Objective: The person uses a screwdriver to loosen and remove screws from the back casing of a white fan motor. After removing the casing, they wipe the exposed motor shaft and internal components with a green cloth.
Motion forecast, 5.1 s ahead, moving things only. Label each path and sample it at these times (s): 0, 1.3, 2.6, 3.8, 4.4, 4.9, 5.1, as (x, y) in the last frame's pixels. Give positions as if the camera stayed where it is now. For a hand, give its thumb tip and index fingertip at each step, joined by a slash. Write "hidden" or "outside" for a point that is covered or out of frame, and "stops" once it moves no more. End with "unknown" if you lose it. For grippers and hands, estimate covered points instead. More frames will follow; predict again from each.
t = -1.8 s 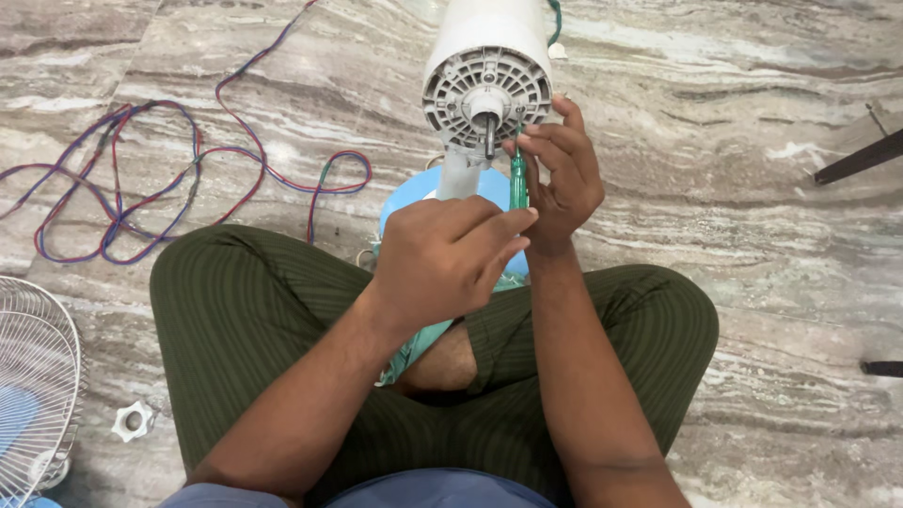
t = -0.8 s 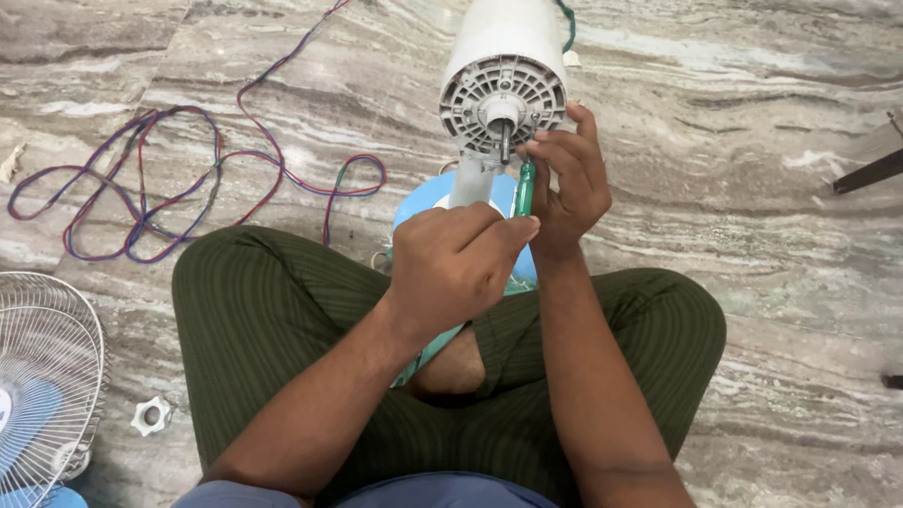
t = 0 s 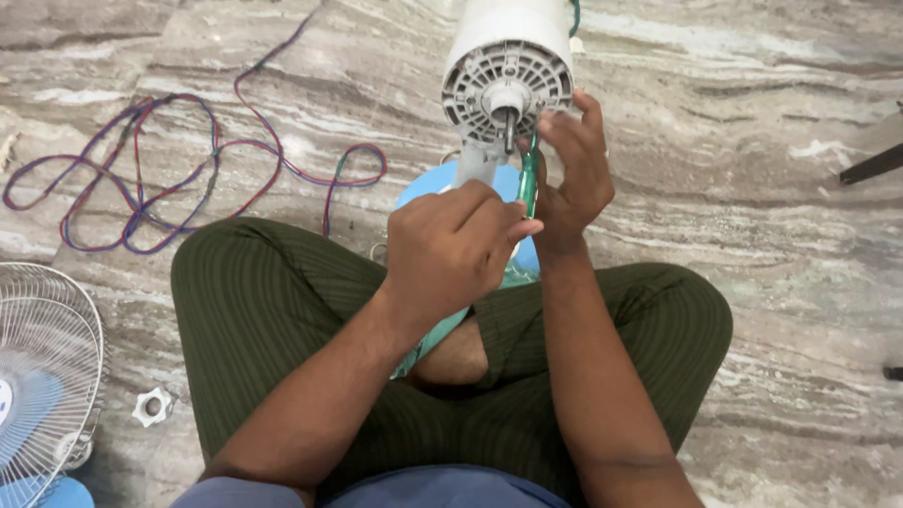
white fan motor: (509, 65) (507, 54) (507, 54) (508, 49) stops
left hand: (541, 224)/(517, 217) (554, 229)/(542, 221) (556, 247)/(550, 217) (556, 241)/(550, 210) (547, 232)/(547, 214) (554, 233)/(530, 219) (534, 224)/(550, 216)

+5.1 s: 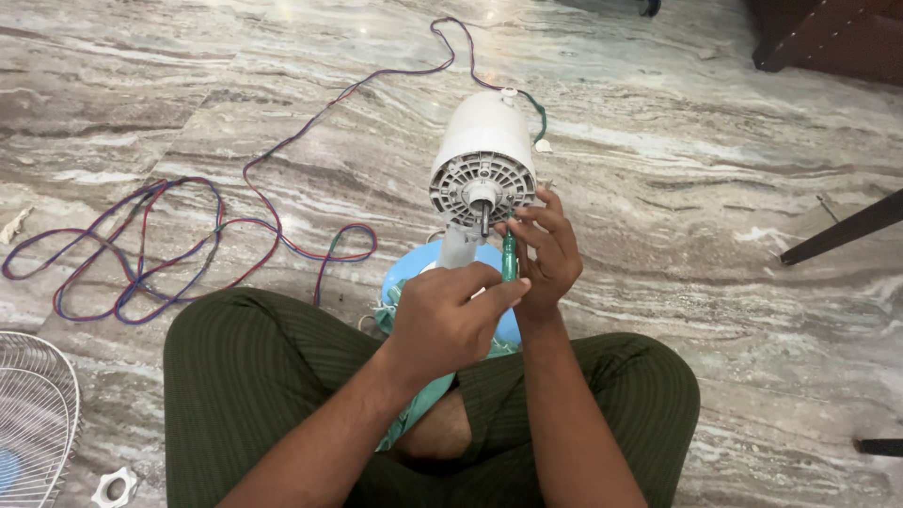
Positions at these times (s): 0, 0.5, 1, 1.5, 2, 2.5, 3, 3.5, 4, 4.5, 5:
left hand: (509, 296)/(522, 289) (536, 301)/(491, 294) (529, 304)/(497, 297) (509, 300)/(527, 284) (523, 296)/(497, 289) (508, 291)/(516, 270) (520, 291)/(500, 280) (512, 285)/(485, 285) (511, 288)/(503, 275) (508, 295)/(511, 274) (508, 284)/(500, 273)
right hand: (500, 228)/(509, 224) (505, 221)/(510, 219) (486, 225)/(517, 215) (498, 228)/(507, 223) (494, 218)/(510, 222) (499, 226)/(502, 217) (489, 215)/(507, 217) (482, 220)/(508, 214) (496, 218)/(503, 218) (498, 217)/(505, 212) (495, 219)/(495, 209)

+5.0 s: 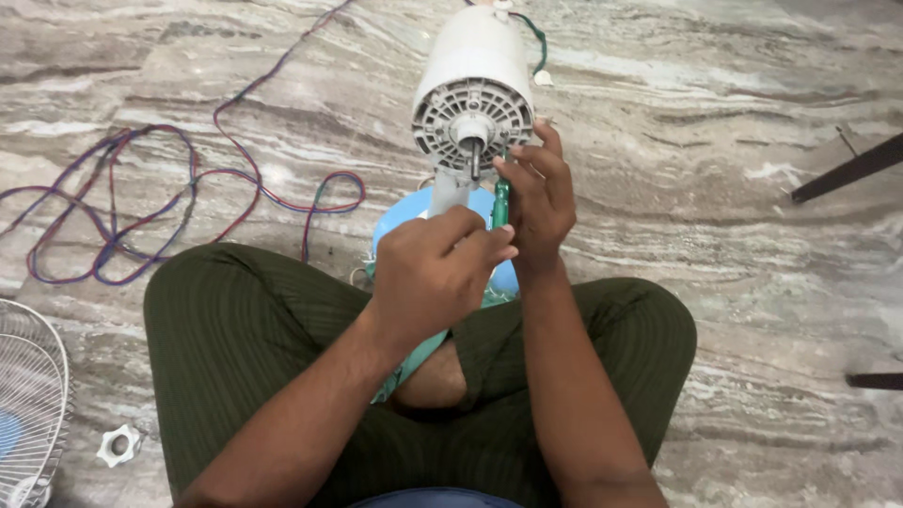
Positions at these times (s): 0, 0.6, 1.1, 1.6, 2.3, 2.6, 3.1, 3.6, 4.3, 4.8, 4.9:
left hand: (514, 251)/(505, 238) (530, 285)/(527, 235) (526, 270)/(494, 233) (516, 260)/(484, 249) (505, 253)/(508, 237) (516, 259)/(490, 239) (502, 250)/(516, 229) (516, 269)/(506, 230) (501, 257)/(514, 229) (514, 255)/(481, 232) (509, 265)/(508, 233)
right hand: (498, 172)/(498, 160) (489, 179)/(496, 172) (485, 169)/(502, 167) (479, 169)/(507, 167) (487, 172)/(490, 166) (483, 165)/(501, 169) (485, 171)/(488, 167) (478, 170)/(493, 166) (481, 173)/(490, 164) (477, 165)/(496, 166) (485, 165)/(492, 162)

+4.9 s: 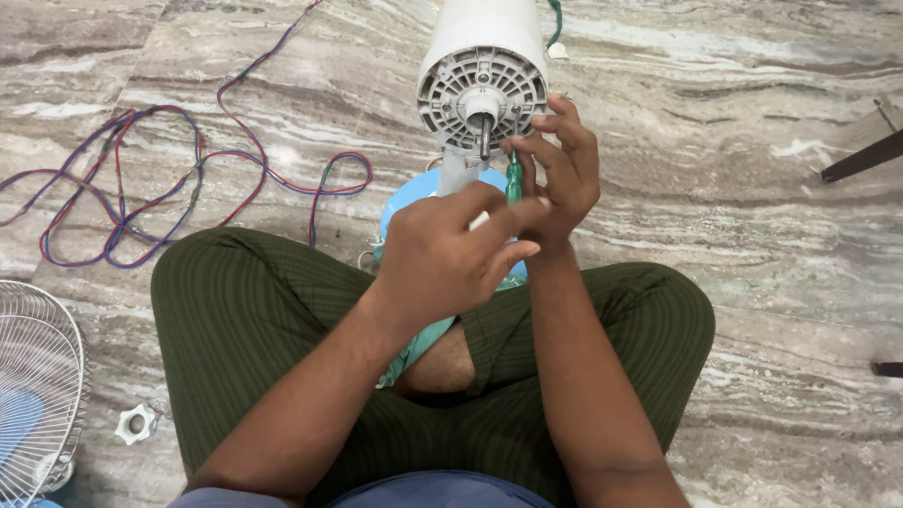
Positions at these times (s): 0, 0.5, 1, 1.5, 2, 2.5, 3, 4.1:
left hand: (532, 251)/(533, 216) (536, 241)/(492, 230) (525, 242)/(526, 220) (526, 249)/(530, 217) (543, 252)/(492, 221) (533, 247)/(480, 221) (522, 228)/(510, 219) (541, 246)/(498, 210)

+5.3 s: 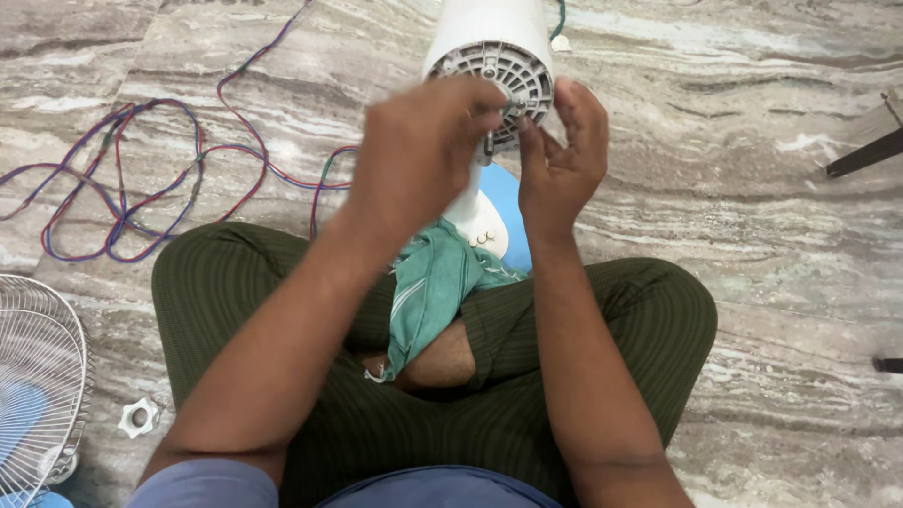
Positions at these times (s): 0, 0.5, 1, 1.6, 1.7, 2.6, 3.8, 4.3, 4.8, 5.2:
green screwdriver: (508, 106) (513, 121) (512, 121) (480, 96) (462, 107) (435, 104) (427, 143) (437, 116) (445, 130) (443, 149)
white fan motor: (490, 62) (490, 66) (489, 67) (500, 73) (493, 75) (471, 83) (473, 86) (471, 86) (465, 86) (461, 87)
left hand: (494, 116)/(497, 101) (495, 176)/(517, 153) (485, 156)/(511, 133) (480, 89)/(473, 74) (460, 109)/(455, 93) (426, 135)/(423, 123) (455, 166)/(416, 136) (456, 161)/(428, 138) (474, 191)/(438, 144) (486, 176)/(420, 171)
right hand: (524, 121)/(554, 87) (522, 121)/(560, 82) (524, 123)/(559, 85) (524, 123)/(560, 82) (525, 121)/(563, 79) (501, 77)/(494, 33) (490, 83)/(494, 47) (485, 76)/(494, 48) (470, 122)/(502, 101) (439, 142)/(470, 105)

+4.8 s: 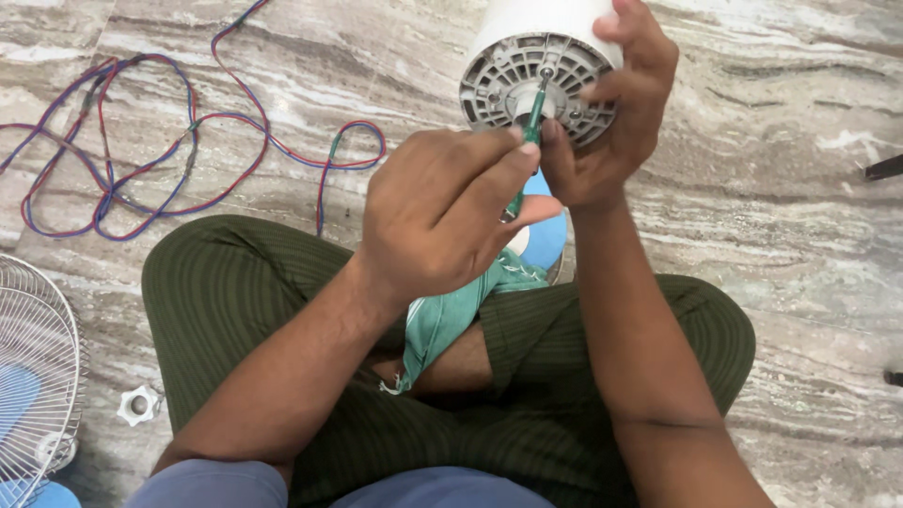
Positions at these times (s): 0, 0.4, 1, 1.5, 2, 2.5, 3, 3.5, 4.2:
green screwdriver: (532, 135) (523, 156) (535, 160) (534, 165) (552, 159) (544, 174) (527, 180) (535, 173) (528, 172)
white fan motor: (543, 65) (542, 67) (543, 71) (544, 79) (545, 78) (539, 81) (541, 84) stops
left hand: (558, 213)/(523, 154) (573, 195)/(492, 181) (543, 233)/(516, 224) (546, 242)/(498, 235) (519, 252)/(528, 218) (532, 255)/(580, 230) (532, 248)/(489, 249) (547, 263)/(538, 226) (539, 253)/(537, 230)
right hand: (546, 112)/(586, 87) (506, 135)/(549, 91) (533, 124)/(591, 80) (520, 137)/(557, 105) (524, 114)/(546, 115) (505, 132)/(528, 126) (501, 147)/(553, 141) (511, 142)/(557, 141) (513, 139)/(559, 139)

